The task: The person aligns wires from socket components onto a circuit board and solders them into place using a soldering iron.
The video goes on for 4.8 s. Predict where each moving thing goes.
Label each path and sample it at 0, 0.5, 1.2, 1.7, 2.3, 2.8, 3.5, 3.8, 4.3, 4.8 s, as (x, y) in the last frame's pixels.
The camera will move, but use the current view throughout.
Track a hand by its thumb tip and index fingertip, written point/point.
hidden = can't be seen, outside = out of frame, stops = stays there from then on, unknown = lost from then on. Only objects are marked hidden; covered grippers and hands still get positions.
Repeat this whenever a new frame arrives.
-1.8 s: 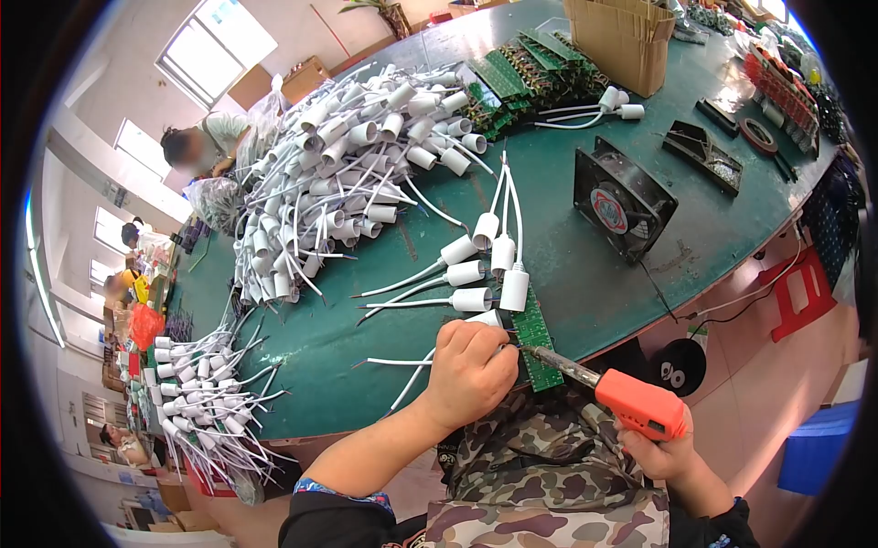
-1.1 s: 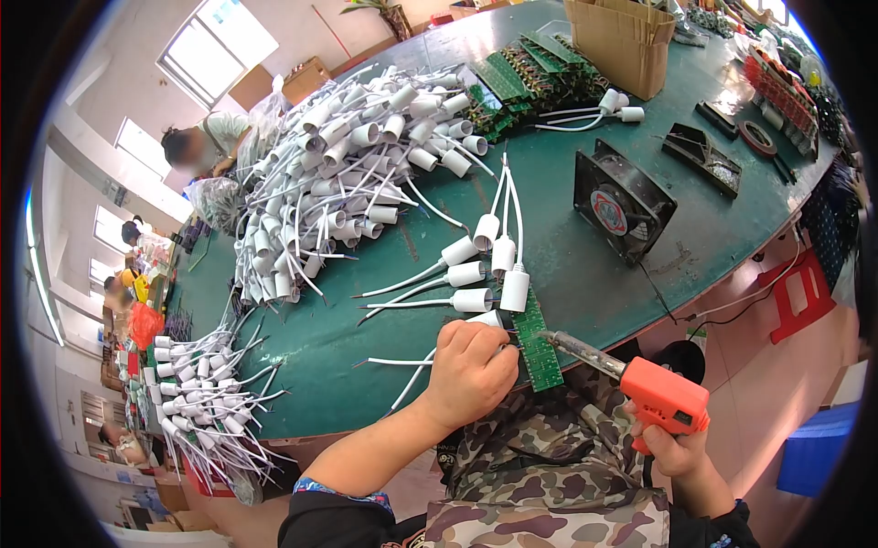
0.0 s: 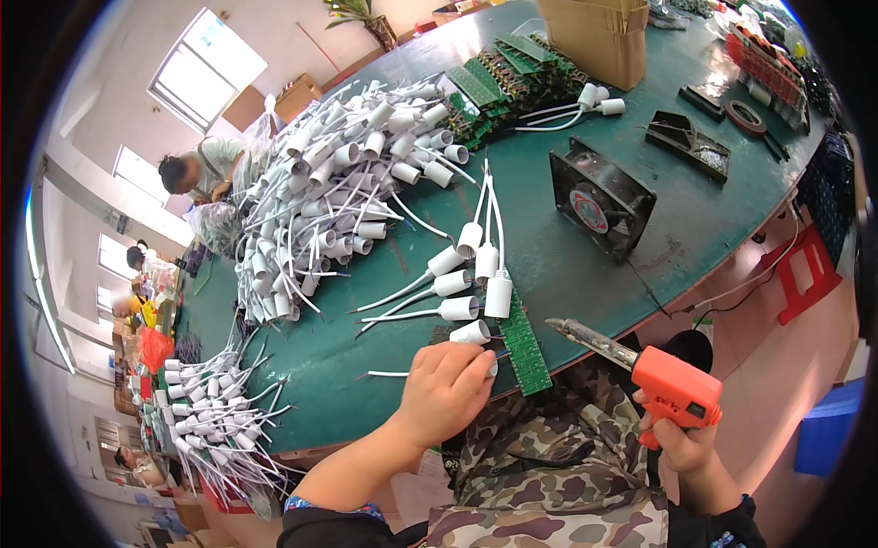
orange soldering gun: (664, 378) (670, 370) (686, 348) (689, 344) (701, 340) (702, 347) (705, 341) (709, 340) (700, 353) (679, 366)
green circuit board with attached sockets: (517, 333) (520, 335) (507, 325) (500, 326) (512, 325) (506, 314) stops
white socket with wire: (483, 367) hidden hidden (449, 327) stops
white socket with wire: hidden hidden hidden hidden hidden hidden (333, 148) (362, 144) (476, 357) (467, 363)
left hand: (486, 379)/(491, 359) (488, 373)/(507, 347) (498, 339)/(513, 314) (464, 277)/(464, 247) (531, 259)/(535, 233) (493, 240)/(496, 228) (350, 168)/(345, 140) (374, 156)/(355, 134) (482, 376)/(480, 343) (487, 363)/(481, 351)
right hand: (654, 423)/(656, 382) (662, 414)/(665, 370) (678, 393)/(685, 347) (680, 391)/(687, 343) (687, 389)/(694, 339) (688, 393)/(691, 349) (695, 385)/(701, 340) (697, 390)/(701, 344) (686, 407)/(688, 362) (668, 418)/(672, 368)

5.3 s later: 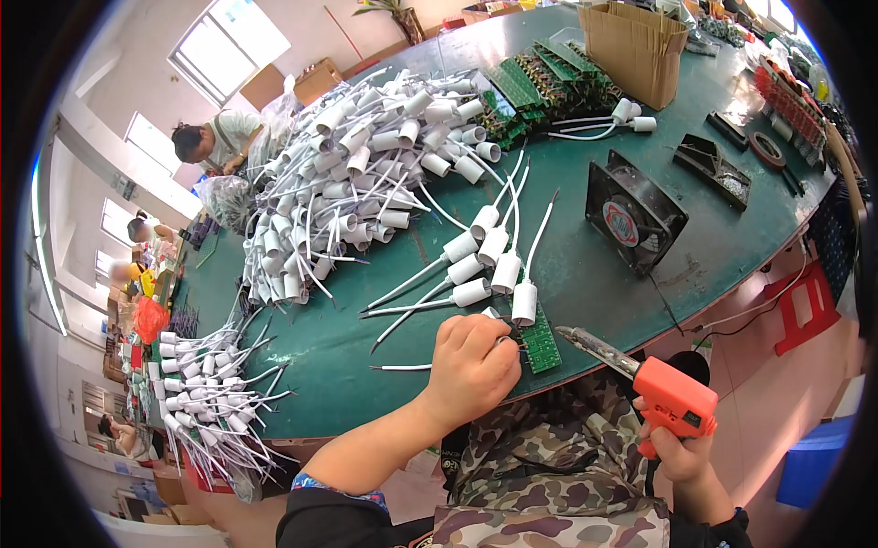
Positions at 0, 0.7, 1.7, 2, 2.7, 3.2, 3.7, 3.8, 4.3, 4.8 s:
orange soldering gun: (663, 389) (643, 394) (629, 396) (629, 398) (640, 394) (629, 395) (631, 396) (642, 394) (649, 393) (651, 397)
right hand: (650, 432)/(658, 391) (632, 438)/(637, 396) (621, 438)/(622, 406) (619, 437)/(624, 402) (629, 437)/(632, 404) (621, 440)/(623, 410) (623, 439)/(627, 406) (629, 438)/(632, 406) (637, 435)/(639, 401) (639, 438)/(642, 398)

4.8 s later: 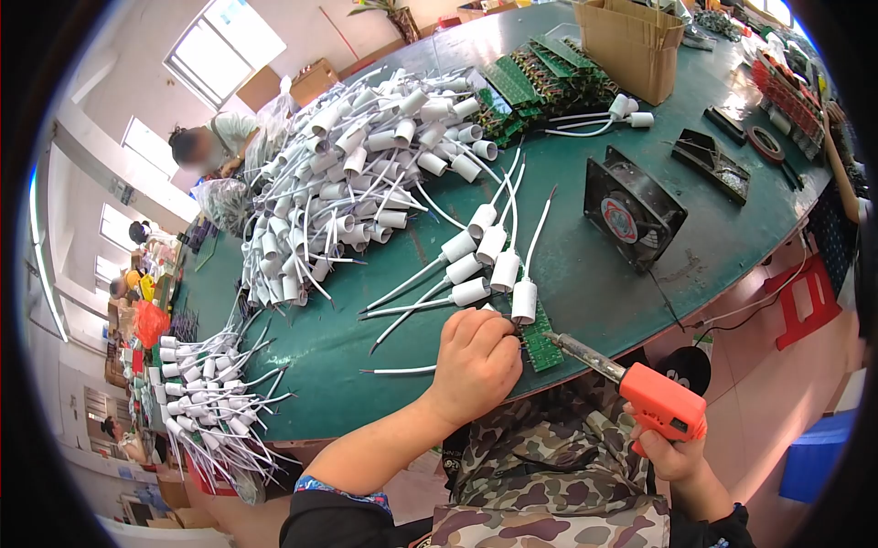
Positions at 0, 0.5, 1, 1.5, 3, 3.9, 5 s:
orange soldering gun: (652, 395) (654, 394) (646, 396) (633, 398) (638, 399) (629, 399) (658, 391)
right hand: (640, 436)/(643, 396) (644, 436)/(646, 395) (635, 439)/(640, 405) (625, 440)/(627, 415) (627, 442)/(634, 402) (621, 440)/(626, 409) (647, 433)/(649, 397)

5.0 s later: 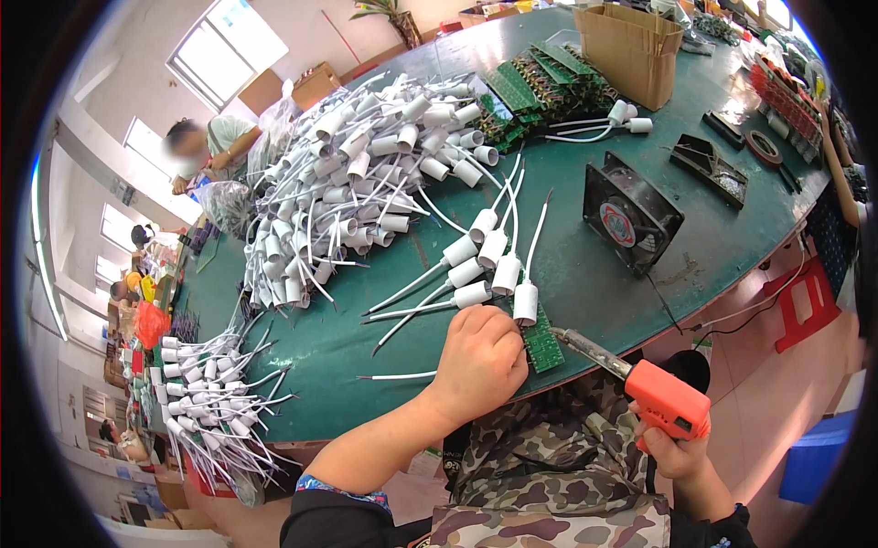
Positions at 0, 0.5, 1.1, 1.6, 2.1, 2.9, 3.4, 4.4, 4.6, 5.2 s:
orange soldering gun: (656, 392) (668, 385) (674, 383) (677, 376) (677, 366) (689, 374) (674, 391) (669, 400) (666, 402) (655, 405)
white socket with wire: (435, 169) (435, 169) (435, 169) (435, 169) (432, 167) (464, 170) (463, 340) hidden hidden hidden
left hand: (516, 351)/(515, 349) (495, 368)/(500, 343) (479, 360)/(485, 330) (427, 288)/(420, 270) (428, 174)/(426, 158) (455, 177)/(457, 149) (473, 348)/(466, 327) (503, 374)/(502, 368) (514, 371)/(515, 364) (518, 366)/(520, 358)
right hand: (645, 433)/(647, 397) (653, 427)/(655, 400) (661, 426)/(667, 386) (667, 415)/(670, 377) (669, 403)/(674, 365) (679, 413)/(692, 369) (661, 437)/(664, 393) (655, 445)/(657, 402) (652, 442)/(651, 411) (640, 445)/(639, 419)

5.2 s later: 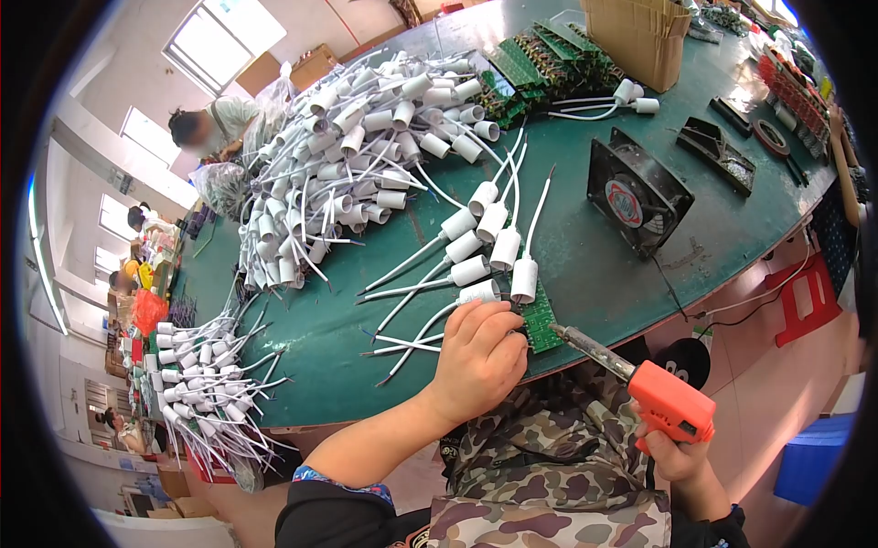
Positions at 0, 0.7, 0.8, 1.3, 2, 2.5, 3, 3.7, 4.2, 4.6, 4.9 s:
orange soldering gun: (660, 395) (637, 394) (637, 395) (636, 398) (635, 399) (655, 392) (653, 394) (652, 395) (642, 400) stops
right hand: (644, 436)/(643, 409) (626, 438)/(628, 407) (626, 439)/(630, 404) (627, 438)/(632, 397) (627, 436)/(636, 396) (641, 436)/(644, 401) (638, 439)/(643, 406) (637, 440)/(642, 407) (630, 444)/(635, 404) stops

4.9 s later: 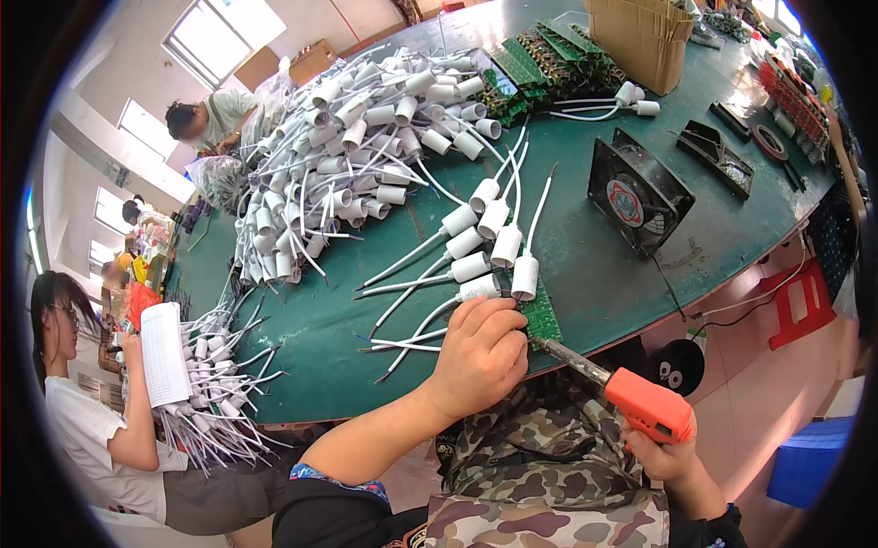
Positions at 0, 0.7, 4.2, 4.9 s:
orange soldering gun: (637, 399) (661, 394) hidden hidden
green circuit board with attached sockets: (532, 295) (532, 295) (238, 314) (227, 337)
left hand: (517, 348)/(520, 344) (518, 347)/(519, 343) (241, 340)/(216, 327) (236, 345)/(211, 340)
right hand: (625, 441)/(632, 405) (646, 435)/(646, 412) unknown

